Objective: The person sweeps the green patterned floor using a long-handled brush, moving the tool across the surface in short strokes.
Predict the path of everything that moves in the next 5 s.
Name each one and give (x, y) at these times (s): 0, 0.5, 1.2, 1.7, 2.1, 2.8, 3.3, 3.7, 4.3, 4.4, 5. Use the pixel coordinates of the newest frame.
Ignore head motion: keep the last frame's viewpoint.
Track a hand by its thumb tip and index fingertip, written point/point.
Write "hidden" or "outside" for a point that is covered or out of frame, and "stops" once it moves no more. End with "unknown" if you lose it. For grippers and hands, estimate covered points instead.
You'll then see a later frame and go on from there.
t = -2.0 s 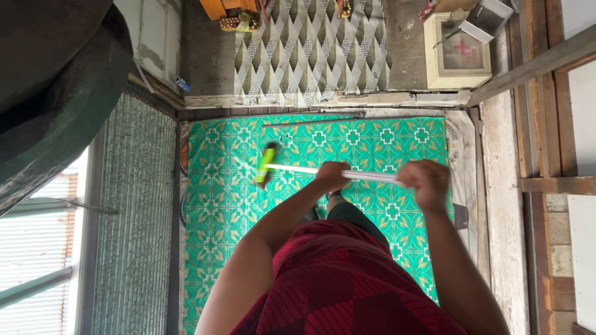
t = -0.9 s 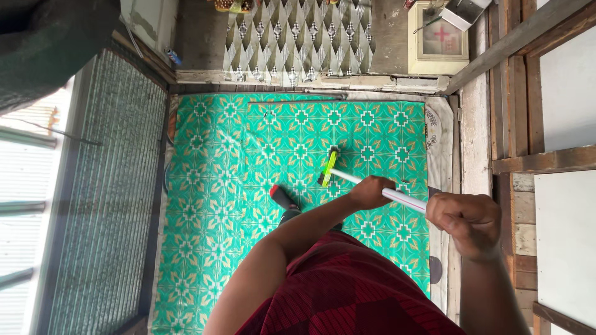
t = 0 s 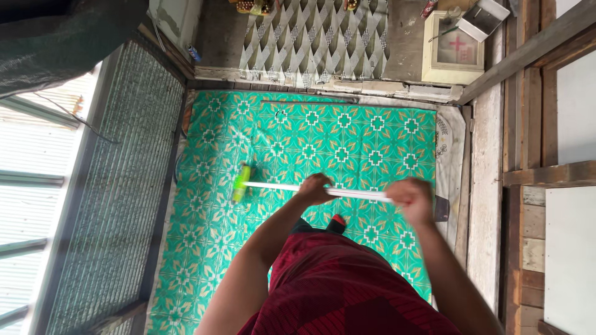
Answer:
long-handled brush with white handle and lime green head: (295, 188) (328, 219) (237, 244) (293, 255) (262, 236) (253, 219) (288, 247) (228, 246) (310, 251) (306, 242) (240, 219)
left hand: (338, 197)/(331, 187) (378, 236)/(372, 230) (281, 250)/(275, 244) (343, 270)/(339, 263) (305, 243)/(302, 237) (292, 226)/(292, 221) (340, 257)/(338, 251) (276, 254)/(268, 246) (354, 268)/(352, 261) (347, 257)/(345, 251) (275, 225)/(274, 216)
right hand: (412, 180)/(405, 199) (421, 241)/(422, 262) (311, 253)/(308, 263) outside (333, 262)/(336, 285) (326, 247)/(324, 266) (388, 279)/(389, 302) (318, 249)/(321, 268) outside (390, 318)/outside (318, 243)/(322, 262)

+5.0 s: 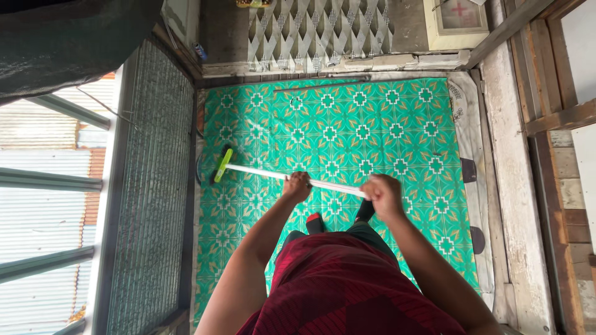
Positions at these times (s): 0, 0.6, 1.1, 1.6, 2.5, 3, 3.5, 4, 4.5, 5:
long-handled brush with white handle and lime green head: (282, 177) (350, 194) (279, 205) (364, 184) (330, 180) (313, 187) (273, 197) (276, 203) (407, 226) (357, 274)
left hand: (313, 184)/(309, 176) (398, 204)/(393, 200) (319, 208)/(309, 206) (407, 200)/(401, 196) (371, 191)/(369, 187) (350, 191)/(346, 188) (306, 194)/(303, 190) (308, 197)/(308, 193) (436, 228)/(440, 223) (393, 270)/(389, 262)
right hand: (372, 177)/(379, 195) (496, 183)/(491, 206) (374, 185)/(380, 203) (487, 213)/(483, 234) (472, 183)/(456, 201) (404, 169)/(407, 189) (338, 178)/(343, 194) (361, 194)/(364, 206) (511, 298)/(508, 302) (466, 285)/(469, 303)

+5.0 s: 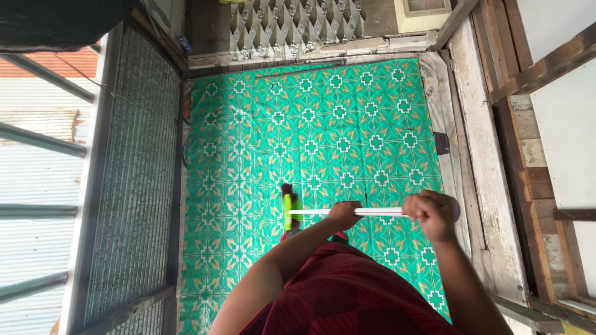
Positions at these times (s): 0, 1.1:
long-handled brush with white handle and lime green head: (327, 212) (374, 218)
left hand: (365, 216)/(362, 209) (421, 225)/(419, 218)
right hand: (420, 196)/(423, 214) (468, 232)/(467, 246)

